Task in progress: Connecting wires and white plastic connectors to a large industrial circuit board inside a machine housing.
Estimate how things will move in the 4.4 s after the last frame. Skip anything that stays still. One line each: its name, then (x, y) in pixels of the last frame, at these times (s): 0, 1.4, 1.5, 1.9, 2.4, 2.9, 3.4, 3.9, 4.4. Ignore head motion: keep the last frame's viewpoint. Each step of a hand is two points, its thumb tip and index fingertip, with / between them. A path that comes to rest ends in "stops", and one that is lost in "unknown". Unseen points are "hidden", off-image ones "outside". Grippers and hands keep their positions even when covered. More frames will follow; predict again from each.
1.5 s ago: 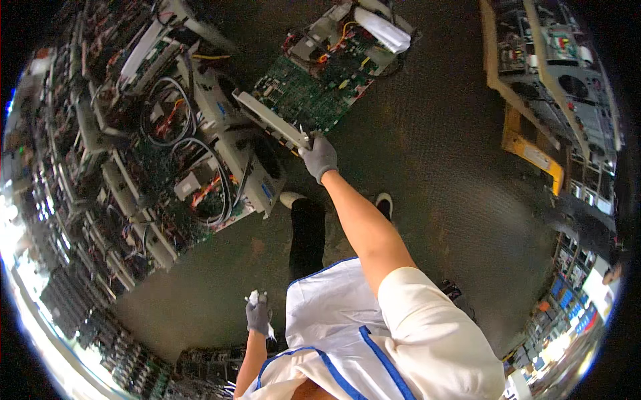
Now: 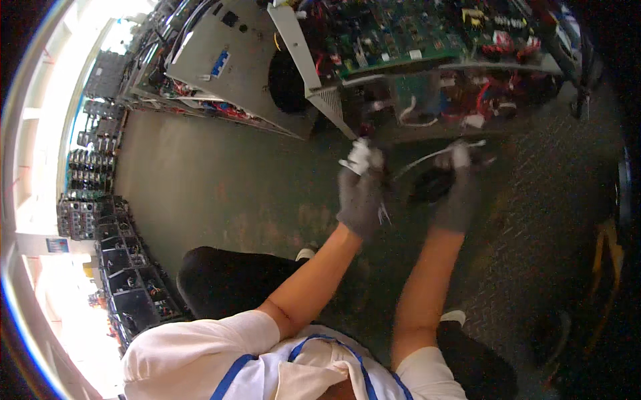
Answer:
bundle of white cable ties: (363, 165) (328, 121) (331, 120) (334, 105) (323, 91) (328, 86) (328, 93) (324, 105) (352, 105)
black-handled cutting pliers: (446, 180) (403, 93) (404, 93) (383, 103) (365, 106) (374, 93) (416, 100) (447, 121) (426, 103)
single white cable tie: (429, 157) (384, 111) (386, 111) hidden hidden hidden (380, 88) (399, 79) (390, 74)
left hand: (374, 146)/(380, 152) (343, 106)/(347, 98) (348, 104)/(354, 100) (348, 92)/(352, 94) (342, 84)/(341, 81) (339, 70)/(345, 74) (343, 81)/(344, 85) (343, 96)/(344, 101) (358, 118)/(335, 80)
right hand: (449, 145)/(447, 147) (402, 101)/(402, 78) (402, 99)/(403, 79) (382, 111)/(375, 87) (370, 113)/(358, 86) (373, 98)/(358, 63) (386, 90)/(394, 79) (432, 89)/(441, 86) (409, 69)/(419, 67)

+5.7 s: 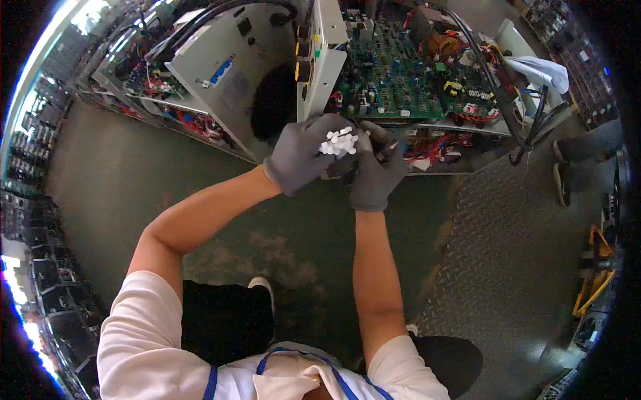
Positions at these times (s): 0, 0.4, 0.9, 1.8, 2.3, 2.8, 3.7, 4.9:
bundle of white cable ties: (338, 143) (328, 140) (319, 131) (311, 128) (315, 126) (329, 151) (325, 157) (321, 161)
black-handled cutting pliers: (385, 152) (376, 152) (370, 150) (374, 145) (363, 150) (369, 158) (356, 179) (376, 142)
single white cable tie: hidden hidden hidden (339, 134) hidden hidden (347, 141) (353, 143)
left hand: (336, 151)/(344, 127) (333, 147)/(336, 116) (339, 140)/(336, 114) (326, 136)/(332, 106) (332, 136)/(330, 108) (335, 149)/(342, 127) (327, 143)/(339, 127) (332, 146)/(339, 128)
right hand: (365, 131)/(367, 123) (353, 134)/(359, 123) (347, 137)/(351, 124) (352, 133)/(354, 123) (343, 138)/(344, 125) (351, 141)/(355, 131) (364, 144)/(362, 140) (373, 140)/(376, 117)

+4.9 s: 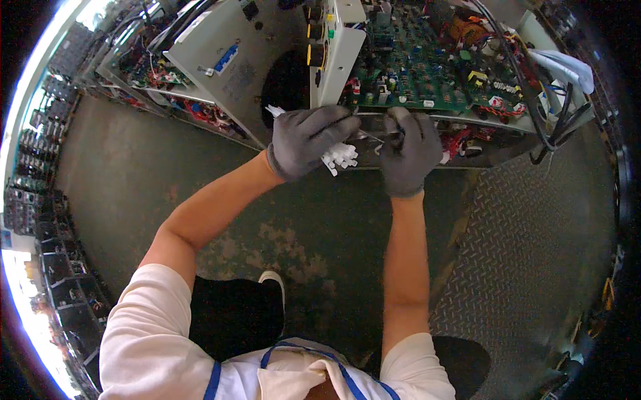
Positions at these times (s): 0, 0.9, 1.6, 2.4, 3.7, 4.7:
bundle of white cable ties: (335, 155) (356, 156) (359, 146) (346, 137) (326, 130) (355, 169)
black-handled cutting pliers: (395, 135) (391, 134) (396, 144) (405, 176) (339, 216) (422, 190)
left hand: (347, 138)/(355, 120) (354, 135)/(370, 118) (355, 129)/(370, 108) (346, 117)/(350, 106) (351, 131)/(348, 139) (363, 176)/(359, 169)
right hand: (391, 133)/(396, 108) (377, 124)/(392, 107) (377, 125)/(385, 114) (380, 154)/(386, 149) (374, 194)/(366, 188) (447, 184)/(434, 164)

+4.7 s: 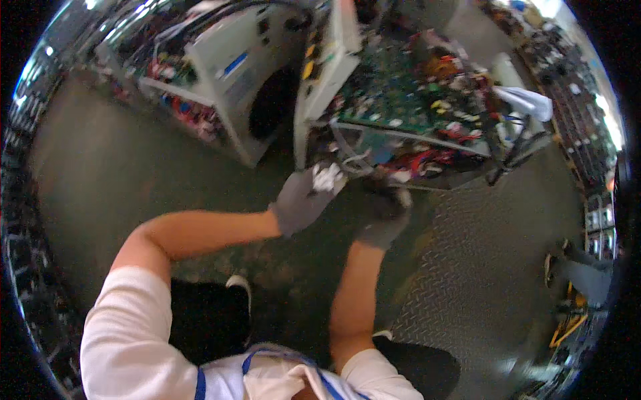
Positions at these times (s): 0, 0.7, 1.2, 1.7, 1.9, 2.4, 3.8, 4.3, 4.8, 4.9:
bundle of white cable ties: (325, 178) (307, 165) (301, 165) (293, 178) (300, 191) (292, 249) (56, 170) (55, 97) (65, 122) (66, 114)
black-handled cutting pliers: (383, 198) (356, 161) (345, 152) (363, 174) (361, 185) (406, 193) (185, 43) (80, 83) (94, 110) (92, 116)
single white cable tie: (343, 150) (336, 146) (326, 156) (313, 196) (307, 211) hidden hidden hidden hidden hidden
left hand: (332, 184)/(329, 179) (328, 139)/(331, 149) (324, 140)/(334, 142) (314, 184)/(309, 187) (304, 206)/(300, 201) (306, 265)/(308, 264) (67, 153)/(68, 161) (61, 91)/(60, 98) (67, 121)/(67, 128) (65, 113)/(63, 122)
right hand: (405, 194)/(394, 176) (345, 168)/(380, 145) (342, 159)/(367, 141) (346, 181)/(366, 170) (339, 192)/(360, 177) (374, 189)/(396, 177) (182, 41)/(187, 45) (67, 90)/(72, 92) (89, 113)/(92, 115) (86, 120)/(90, 122)

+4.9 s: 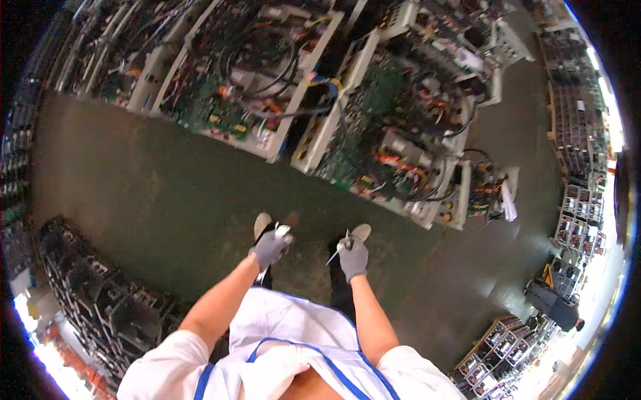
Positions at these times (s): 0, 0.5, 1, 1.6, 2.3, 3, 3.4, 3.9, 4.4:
bundle of white cable ties: (280, 234) (305, 208) (306, 187) (299, 189) (299, 189) (294, 188) (295, 190) (296, 171) (292, 177)
black-handled cutting pliers: (348, 241) (328, 229) (323, 208) (314, 199) (315, 192) (323, 205) (328, 206) (344, 215) (334, 192)
single white cable tie: (334, 256) (306, 238) (302, 205) hidden hidden (311, 191) (314, 191) (339, 189) (323, 171)
left hand: (291, 238)/(288, 242) (310, 216)/(313, 211) (309, 194)/(314, 190) (303, 197)/(308, 194) (305, 193)/(306, 192) (299, 193)/(298, 191) (292, 189)/(296, 184) (298, 175)/(300, 161) (292, 177)/(294, 164)
right hand: (339, 243)/(343, 242) (317, 231)/(320, 229) (318, 208)/(319, 202) (305, 195)/(307, 191) (314, 193)/(317, 189) (326, 193)/(327, 190) (327, 195)/(328, 191) (354, 209)/(357, 205) (339, 182)/(340, 181)

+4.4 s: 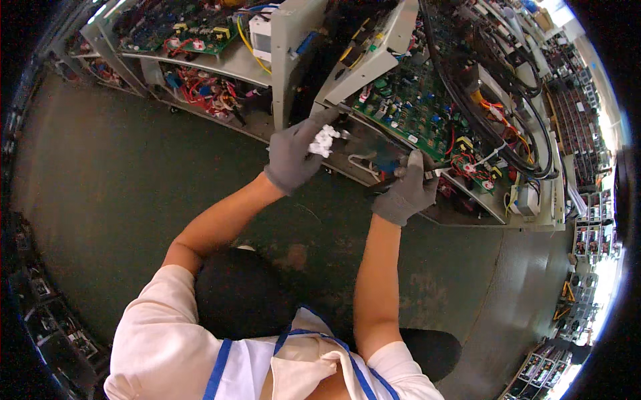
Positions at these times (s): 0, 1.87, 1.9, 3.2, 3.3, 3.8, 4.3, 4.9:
bundle of white cable ties: (324, 141) (329, 129) (329, 129) (341, 166) (340, 170) (339, 154) (338, 152) (342, 150)
black-handled cutting pliers: (409, 180) (390, 158) (391, 158) (378, 166) (378, 168) (401, 169) (390, 158) (387, 157)
single white cable tie: (386, 135) (370, 129) (370, 129) (357, 120) (355, 120) (358, 144) (360, 147) (364, 142)
left hand: (322, 145)/(333, 107) (351, 141)/(349, 127) (351, 143)/(350, 125) (346, 156)/(357, 135) (346, 158)/(360, 137) (339, 139)/(354, 124) (338, 139)/(353, 123) (349, 134)/(356, 117)
right hand: (421, 154)/(418, 155) (372, 138)/(378, 133) (373, 138)/(379, 133) (368, 143)/(367, 139) (368, 147)/(366, 142) (384, 152)/(395, 148) (385, 153)/(398, 141) (383, 156)/(393, 134)

